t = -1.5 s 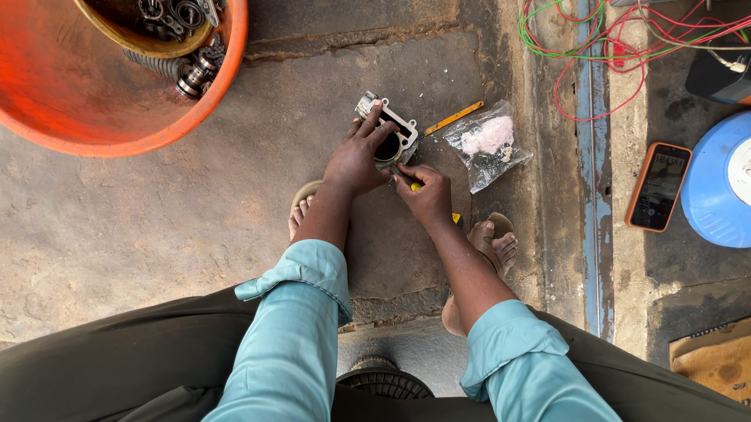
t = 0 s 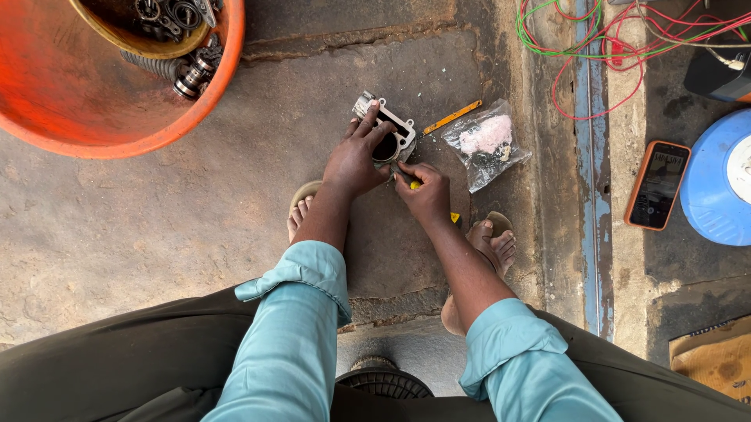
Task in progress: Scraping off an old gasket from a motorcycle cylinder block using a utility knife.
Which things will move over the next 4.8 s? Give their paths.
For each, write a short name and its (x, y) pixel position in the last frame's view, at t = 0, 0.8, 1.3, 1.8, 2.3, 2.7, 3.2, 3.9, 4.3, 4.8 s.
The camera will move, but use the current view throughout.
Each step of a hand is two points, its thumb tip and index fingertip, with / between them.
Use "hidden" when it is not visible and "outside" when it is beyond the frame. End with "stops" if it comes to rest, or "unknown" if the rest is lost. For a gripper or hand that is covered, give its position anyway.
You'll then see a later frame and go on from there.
yellow utility knife: (426, 193) (427, 195) (425, 197) (441, 172) (445, 175) (444, 177) (443, 176) (441, 163) (443, 154) (429, 186)
left hand: (386, 174)/(391, 126) (388, 173)/(392, 125) (385, 192)/(391, 121) (385, 188)/(380, 116) (382, 186)/(383, 117) (372, 178)/(382, 118) (369, 161)/(378, 120) (379, 180)/(379, 121) (352, 157)/(358, 107) (359, 155)/(358, 115)
right hand: (398, 176)/(401, 164) (400, 174)/(403, 163) (413, 157)/(411, 151) (408, 150)/(410, 141) (405, 151)/(408, 148) (409, 151)/(413, 147) (408, 148)/(416, 148) (417, 142)/(425, 139) (411, 137)/(411, 124) (394, 169)/(399, 165)

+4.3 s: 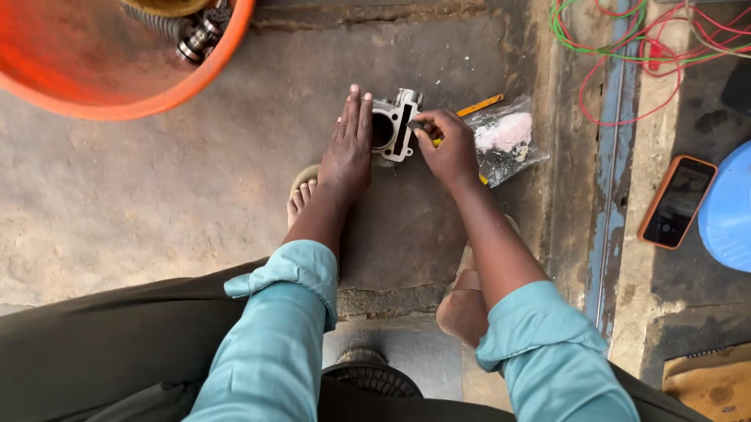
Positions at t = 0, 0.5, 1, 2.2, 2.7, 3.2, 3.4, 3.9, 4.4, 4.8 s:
yellow utility knife: (449, 152) (432, 185) (452, 156) (444, 150) (422, 154) hidden hidden hidden (467, 154) (427, 168)
left hand: (354, 148)/(364, 96) (362, 146)/(363, 104) (374, 175)/(361, 110) (377, 150)/(363, 87) (382, 176)/(344, 101) (387, 178)/(340, 102) (389, 178)/(341, 102) (392, 177)/(343, 102) (365, 138)/(383, 93) (372, 128)/(391, 92)
right hand: (417, 131)/(419, 118) (397, 165)/(403, 160) (416, 128)/(420, 125) (425, 129)/(431, 126) (403, 136)/(408, 133) (420, 125)/(423, 119) (423, 119)/(428, 113) (425, 116)/(428, 109) (438, 132)/(438, 121) (401, 144)/(402, 136)

